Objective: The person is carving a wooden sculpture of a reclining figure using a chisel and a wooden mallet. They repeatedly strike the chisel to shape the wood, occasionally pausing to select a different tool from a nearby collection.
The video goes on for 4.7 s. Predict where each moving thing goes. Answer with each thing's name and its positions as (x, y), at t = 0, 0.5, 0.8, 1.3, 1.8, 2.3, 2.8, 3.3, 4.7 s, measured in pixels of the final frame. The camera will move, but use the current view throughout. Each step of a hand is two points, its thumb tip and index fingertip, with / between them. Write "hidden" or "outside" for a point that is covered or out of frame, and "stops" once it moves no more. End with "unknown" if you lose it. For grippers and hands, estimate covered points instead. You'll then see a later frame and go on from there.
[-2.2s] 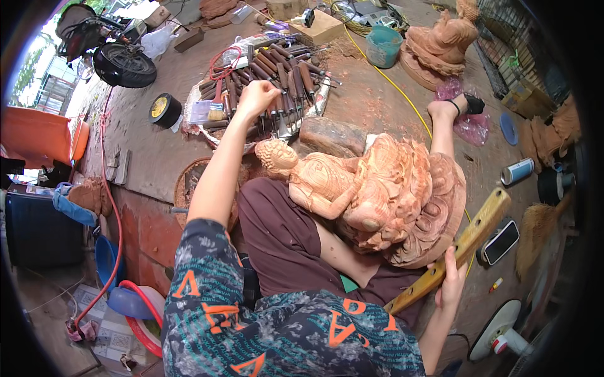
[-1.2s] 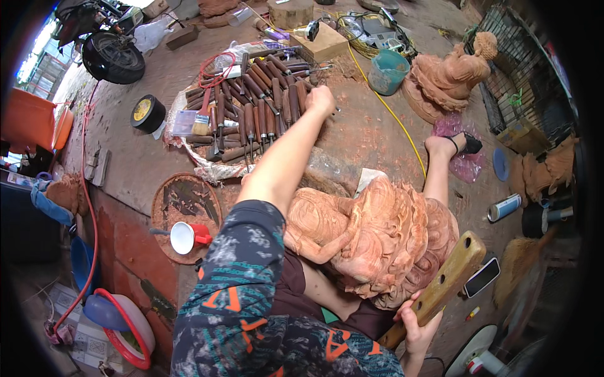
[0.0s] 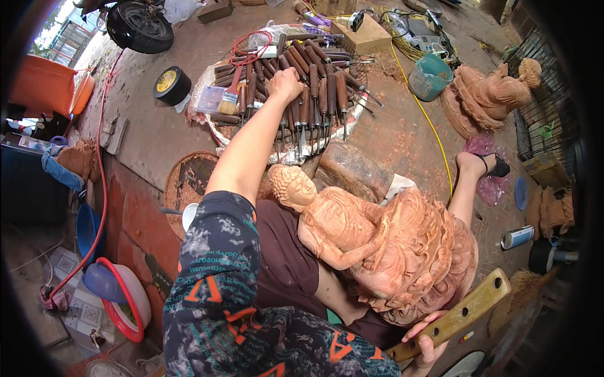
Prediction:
yellowish wooden mallet bar with holes: (453, 320) (455, 322) (453, 321) (472, 313) (487, 364) (484, 369) (498, 362) (497, 374) (464, 361)
narrow chisel with dark brown handle: hidden hidden hidden (373, 229) (411, 313) (415, 307) (439, 284) (439, 289) (356, 330)
left hand: (302, 85)/(294, 79) (318, 120)/(317, 120) (312, 135)/(311, 129) (397, 241)/(404, 194) (421, 320)/(425, 304) (427, 314)/(435, 298) (441, 297)/(445, 283) (442, 305)/(449, 288) (376, 331)/(377, 330)
right hand: (425, 335)/(435, 316) (424, 336)/(434, 316) (423, 336)/(433, 314) (442, 339)/(458, 317) (462, 370)/(510, 349) (467, 368)/(508, 354) (498, 360)/(522, 348) unknown

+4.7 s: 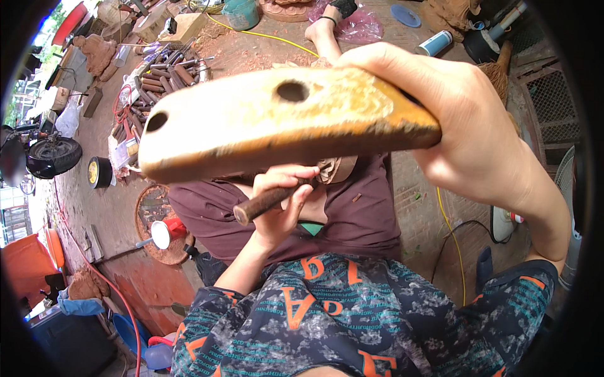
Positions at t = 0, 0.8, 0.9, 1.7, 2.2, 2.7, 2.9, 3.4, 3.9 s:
yellowish wooden mallet bar with holes: (377, 111) (278, 234) (295, 222) (344, 178) (372, 149) (373, 138) (372, 140) (372, 135) (396, 79)
narrow chisel with dark brown handle: (276, 196) hidden hidden hidden (178, 94) hidden hidden hidden hidden
flared chisel with thick brown handle: hidden hidden hidden hidden hidden hidden hidden (171, 97) (291, 135)
left hand: (305, 187)/(291, 180) (315, 212)/(312, 189) (322, 215)/(319, 190) (323, 210)/(319, 180) (184, 89)/(162, 85) (178, 107)/(167, 102) (181, 127)/(166, 117) (165, 99)/(177, 80) (330, 144)/(302, 116)
right hand: (412, 114)/(358, 68) (285, 209)/(240, 207) (294, 206)/(265, 211) (339, 173)/(300, 168) (355, 184)/(353, 149) (353, 173)/(357, 141) (351, 173)/(355, 141) (355, 167)/(353, 137) (397, 114)/(388, 61)

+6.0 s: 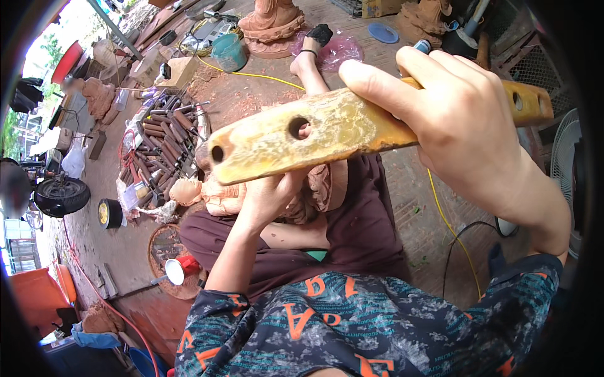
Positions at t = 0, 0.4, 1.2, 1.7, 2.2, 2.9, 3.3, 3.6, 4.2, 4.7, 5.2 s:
yellowish wooden mallet bar with holes: (392, 118) (381, 95) (393, 63) (383, 108) (376, 114) (353, 83) (336, 98) (337, 93) (378, 18) (360, 71) (355, 130)
flared chisel with thick brown handle: hidden hidden (281, 126) (272, 162) (273, 162) (276, 162) (272, 161) (277, 152) (276, 149) (289, 146) (277, 196)
left hand: (305, 159)/(304, 143) (286, 149)/(279, 129) (299, 134)/(285, 110) (293, 163)/(294, 141) (291, 163)/(282, 140) (298, 176)/(279, 156) (293, 172)/(287, 153) (295, 159)/(299, 140) (300, 158)/(286, 136) (310, 157)/(291, 134) (301, 199)/(275, 185)
right hand: (400, 105)/(350, 62) (396, 92)/(342, 42) (415, 80)/(364, 30) (408, 109)/(356, 59) (388, 120)/(340, 63) (386, 93)/(330, 46) (383, 90)/(327, 48) (361, 81)/(296, 46) (371, 66)/(310, 27) (398, 90)/(331, 44) (405, 168)/(351, 98)

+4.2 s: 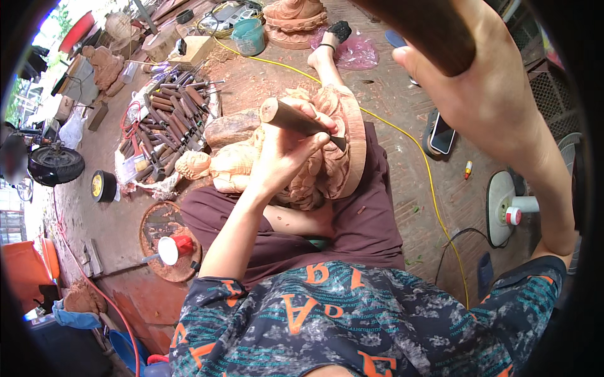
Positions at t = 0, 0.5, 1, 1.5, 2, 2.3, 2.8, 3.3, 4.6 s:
yellowish wooden mallet bar with holes: (429, 28) (408, 63) (395, 109) (393, 108) (413, 140) (416, 146) (394, 156) (380, 181) (389, 174)
flared chisel with thick brown handle: (307, 124) (317, 125) (302, 170) (318, 152) hidden hidden hidden hidden hidden
left hand: (328, 136)/(317, 114) (335, 137)/(321, 114) (323, 175)/(302, 158) (336, 163)/(326, 142) (340, 161)/(334, 144) (334, 163)/(332, 144) (312, 192)/(304, 174) (319, 197)/(310, 175) (325, 184)/(329, 171)
right hand: (417, 61)/(381, 22) (432, 83)/(393, 38) (430, 146)/(399, 82) (425, 149)/(392, 71) (450, 125)/(402, 81) (453, 144)/(407, 101) (434, 161)/(383, 120) (419, 175)/(352, 136) (419, 158)/(351, 133)

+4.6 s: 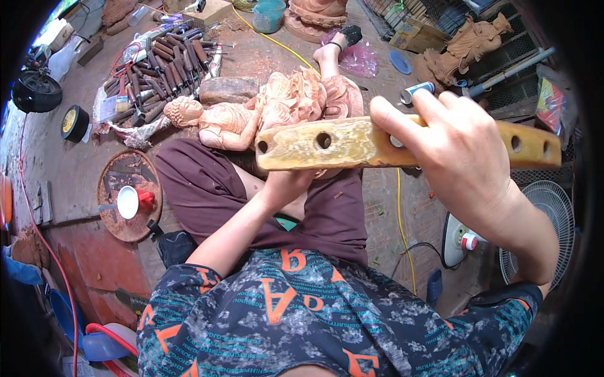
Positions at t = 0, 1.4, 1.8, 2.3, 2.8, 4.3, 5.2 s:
yellowish wooden mallet bar with holes: (401, 143) (413, 131) (433, 88) (441, 90) (425, 137) (376, 168) (385, 170)
flared chisel with thick brown handle: hidden (310, 126) (320, 111) (347, 90) (321, 136) hidden hidden
left hand: (310, 162)/(319, 148) (334, 131)/(313, 110) (341, 119)/(328, 95) (363, 103)/(352, 83) (336, 144)/(328, 123) (201, 77)/(201, 78) (131, 88)/(128, 88)
right hand: (424, 140)/(384, 99) (424, 157)/(420, 118) (432, 114)/(433, 69) (464, 115)/(456, 73) (408, 177)/(414, 140) (353, 191)/(362, 173) (359, 196)/(368, 177)

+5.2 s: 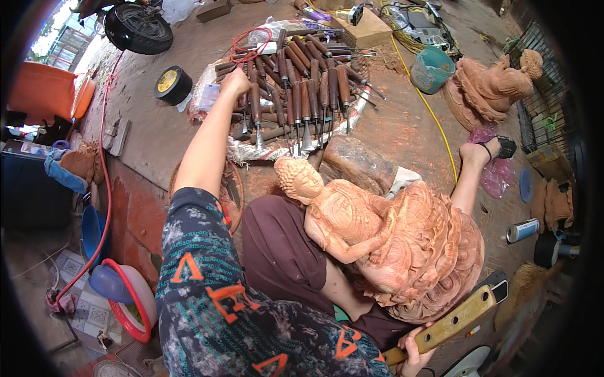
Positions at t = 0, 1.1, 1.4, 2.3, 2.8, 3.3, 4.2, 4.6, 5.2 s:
yellowish wooden mallet bar with holes: (444, 327) (506, 319) outside hidden outside hidden hidden hidden outside
long gouge with reddish-brown handle: hidden (493, 370) (467, 346) (471, 345) (472, 338) (481, 338) (466, 349) (461, 352) (451, 359)
left hand: (247, 80)/(243, 77) (471, 368)/(504, 349) outside/(480, 368) (483, 367)/(482, 362) (484, 364)/(483, 356) (498, 351)/(495, 347) (485, 368)/(481, 364) outside/(470, 371) outside
right hand: (408, 337)/(428, 320) (447, 349)/(464, 328) outside/(501, 360) (477, 374)/(501, 367) (477, 375)/(494, 374) outside/(507, 369) (472, 374)/(494, 372) outside outside

